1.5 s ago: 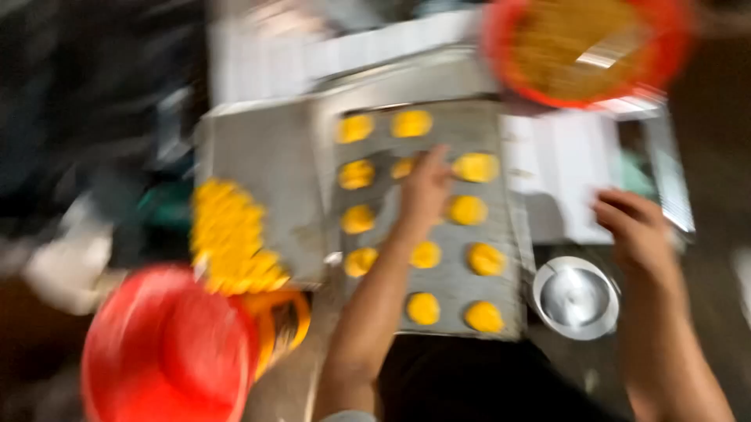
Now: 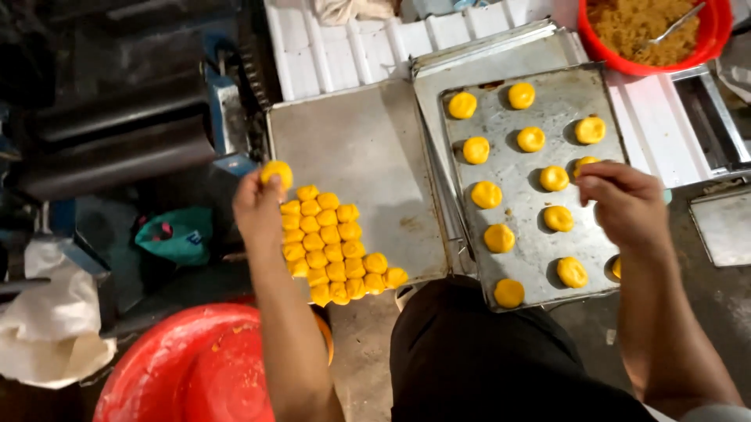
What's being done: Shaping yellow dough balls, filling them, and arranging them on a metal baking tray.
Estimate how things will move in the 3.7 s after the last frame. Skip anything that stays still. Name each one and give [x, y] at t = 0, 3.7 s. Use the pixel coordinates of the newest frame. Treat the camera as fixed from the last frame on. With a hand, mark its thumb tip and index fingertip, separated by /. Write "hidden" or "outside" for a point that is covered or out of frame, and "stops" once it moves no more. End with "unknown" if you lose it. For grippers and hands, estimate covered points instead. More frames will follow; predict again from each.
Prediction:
yellow dough ball: [277, 175] [617, 256]
left hand: [274, 182]/[273, 174] [618, 261]/[609, 247]

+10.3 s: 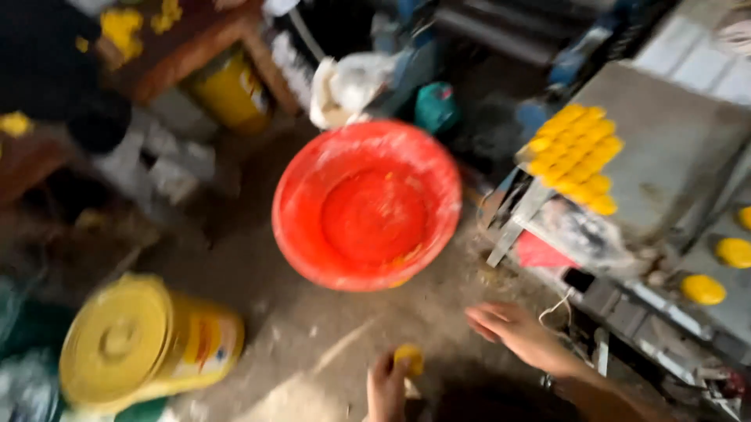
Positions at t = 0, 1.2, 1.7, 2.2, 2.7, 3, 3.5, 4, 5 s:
yellow dough ball: [408, 360] [268, 209] [253, 138] [238, 73] [244, 37] [242, 25] [247, 25] [247, 18] [246, 14]
left hand: [364, 353]/[366, 341] [269, 223]/[274, 217] [252, 143]/[259, 139] [233, 73]/[240, 71] [245, 46]/[253, 47] [243, 38]/[254, 38] [245, 34]/[256, 35] [240, 21]/[251, 22] [236, 10]/[247, 10]
right hand: [489, 319]/[472, 312] [266, 195]/[266, 194] [257, 134]/[255, 134] [255, 74]/[253, 76] [248, 24]/[246, 20] [235, 14]/[228, 7] [247, 14]/[244, 7] [255, 19]/[247, 9] [255, 29]/[258, 3]

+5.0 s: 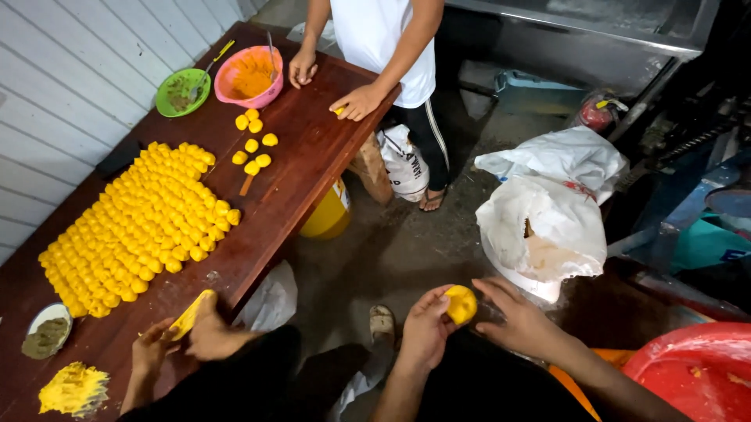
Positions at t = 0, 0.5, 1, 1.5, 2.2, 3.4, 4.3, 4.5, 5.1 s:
yellow dough ball: [460, 305] [466, 297] [496, 285] [534, 266] [565, 283] [540, 286] [543, 295] [543, 289] [553, 343]
left hand: [444, 301]/[452, 289] [450, 294]/[460, 282] [486, 277]/[495, 269] [469, 234]/[473, 218] [256, 111]/[248, 104] [265, 100]/[264, 83] [263, 85]/[247, 67] [272, 95]/[266, 79] [496, 275]/[517, 267]
right hand: [482, 331]/[475, 282] [490, 323]/[485, 276] [507, 290]/[501, 270] [541, 268]/[536, 262] [580, 282]/[576, 273] [552, 289]/[550, 281] [557, 298]/[556, 289] [555, 294]/[554, 284] [564, 350]/[558, 337]

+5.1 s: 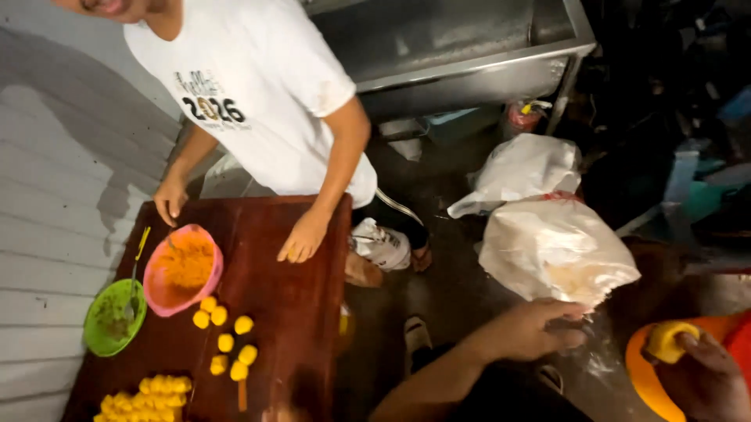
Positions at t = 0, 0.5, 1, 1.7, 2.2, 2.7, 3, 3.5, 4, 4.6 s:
yellow dough ball: [671, 341] [634, 350] [685, 400] [707, 399] outside outside outside outside outside outside
left hand: [572, 345]/[577, 311] [622, 332]/[613, 306] [700, 384]/[693, 369] [693, 381]/[704, 375] [683, 420]/[681, 400] outside outside outside outside outside
right hand: [688, 341]/[668, 331] [646, 343]/[633, 333] [700, 400]/[681, 389] [720, 410]/[698, 383] outside/[680, 414] outside outside outside outside unknown

